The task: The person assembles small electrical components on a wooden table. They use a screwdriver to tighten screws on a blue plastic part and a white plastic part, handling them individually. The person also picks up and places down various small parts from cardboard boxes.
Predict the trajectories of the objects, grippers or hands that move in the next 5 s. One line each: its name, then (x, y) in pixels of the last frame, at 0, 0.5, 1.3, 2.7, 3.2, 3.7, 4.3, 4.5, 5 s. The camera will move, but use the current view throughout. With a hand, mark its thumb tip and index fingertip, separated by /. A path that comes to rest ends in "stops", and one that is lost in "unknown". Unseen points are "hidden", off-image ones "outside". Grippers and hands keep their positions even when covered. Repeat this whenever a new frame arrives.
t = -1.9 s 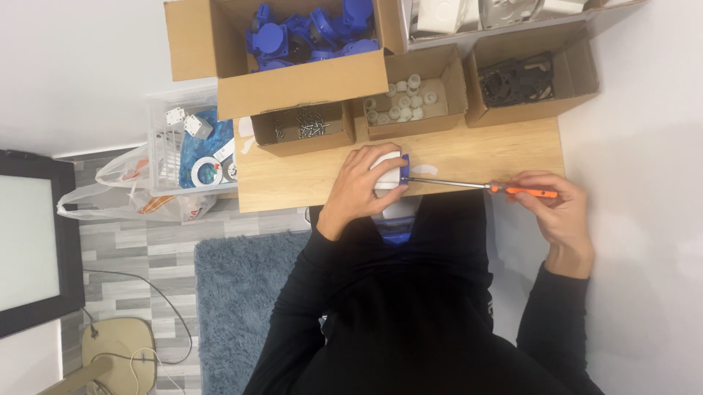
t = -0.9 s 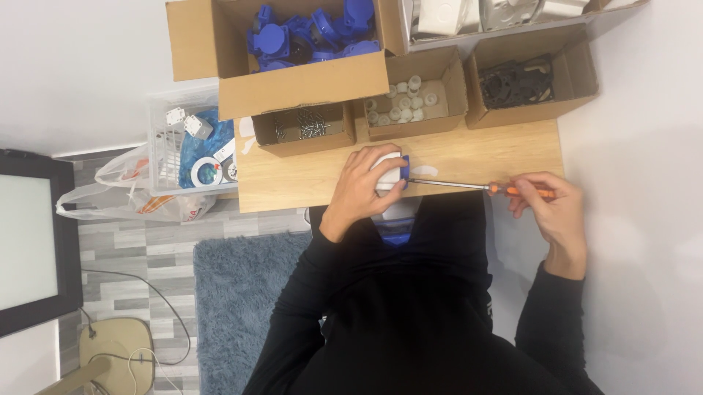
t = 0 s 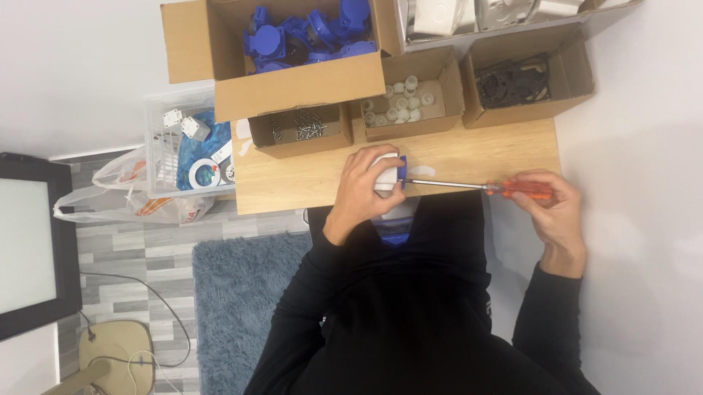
orange-handled screwdriver: (480, 187) (480, 184) (487, 173) (491, 175) (485, 179) (482, 178) (480, 180) stops
left hand: (397, 184)/(401, 165) (401, 179)/(402, 165) (339, 143)/(325, 146) (405, 180)/(394, 166) (402, 179)/(398, 168) (403, 180)/(401, 168) stops
right hand: (511, 194)/(517, 182) (517, 199)/(526, 200) (525, 192)/(536, 192) (550, 174)/(548, 174) (538, 175)/(536, 175) (530, 170)/(527, 174) (515, 194)/(527, 184) (512, 184)/(510, 178) (509, 192)/(517, 181)

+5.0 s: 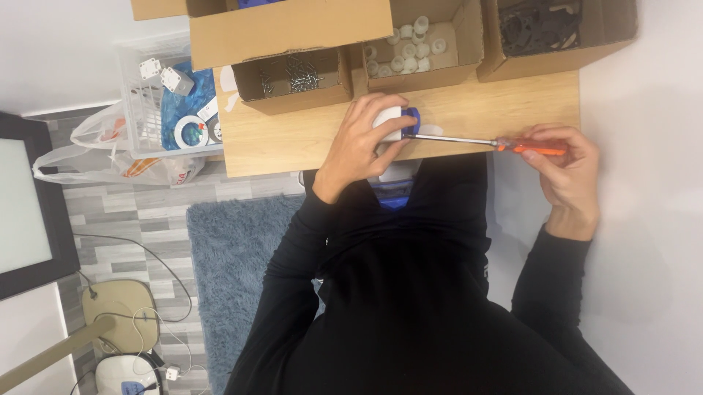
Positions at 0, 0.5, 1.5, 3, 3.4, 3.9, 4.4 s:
orange-handled screwdriver: (490, 143) (490, 143) (489, 141) (494, 139) (503, 138) (509, 131) (510, 128)
left hand: (408, 137)/(412, 122) (408, 135)/(410, 124) (404, 138)/(409, 126) (410, 130)/(410, 124) (397, 123)/(396, 118) (317, 79)/(305, 87) (408, 138)/(395, 103)
right hand: (524, 153)/(534, 140) (528, 145)/(530, 140) (524, 152)/(538, 137) (544, 144)/(544, 142) (554, 145)/(553, 143) (555, 147)/(562, 141) (576, 132)/(575, 129)

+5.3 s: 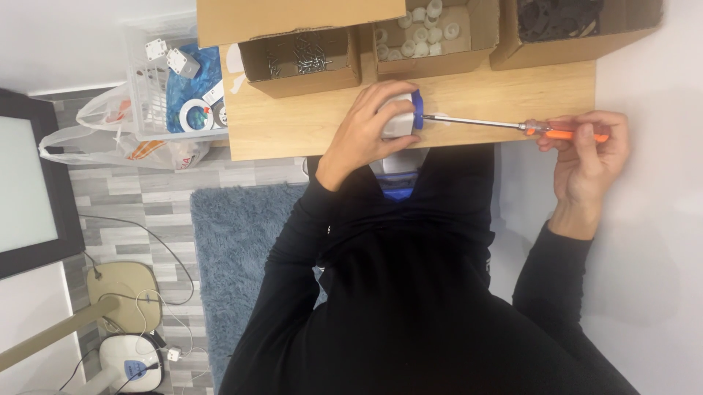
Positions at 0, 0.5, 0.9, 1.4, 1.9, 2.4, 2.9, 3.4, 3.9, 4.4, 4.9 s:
orange-handled screwdriver: (517, 126) (513, 129) (510, 130) (506, 133) (504, 133) (500, 133) stops
right hand: (584, 121)/(584, 123) (575, 124)/(575, 124) (569, 125)/(570, 126) (560, 119)/(555, 139) (550, 126)/(549, 139) (538, 140)/(542, 127) (533, 143)/(543, 135) (537, 135)/(537, 135) (546, 125)/(534, 134) (539, 140)/(536, 131) (533, 142)/(540, 131)

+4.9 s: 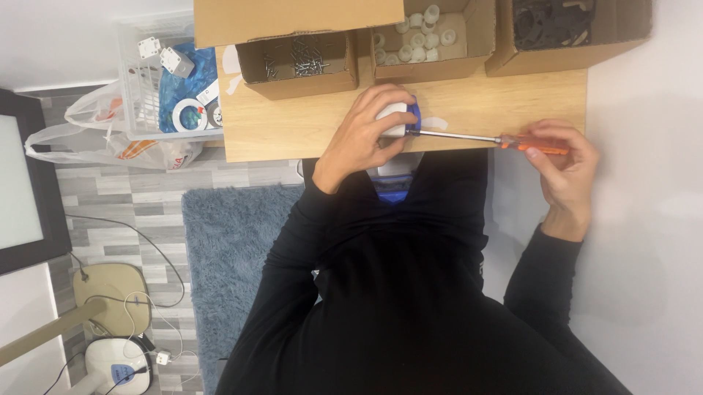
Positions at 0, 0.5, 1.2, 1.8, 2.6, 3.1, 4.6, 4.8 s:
orange-handled screwdriver: (492, 139) (494, 140) (492, 138) (492, 140) (499, 144) (499, 146) (466, 87) (471, 89)
left hand: (408, 133)/(414, 124) (408, 133)/(412, 125) (406, 135)/(411, 124) (404, 134)/(410, 123) (409, 137)/(411, 127) (404, 137)/(404, 139) (418, 126)/(416, 131) (418, 123)/(417, 123)
right hand: (528, 147)/(535, 135) (531, 145)/(538, 139) (526, 150)/(539, 138) (525, 153)/(535, 145) (530, 160)/(543, 158) (530, 162)/(542, 161) (493, 94)/(500, 86) (494, 95)/(501, 88)

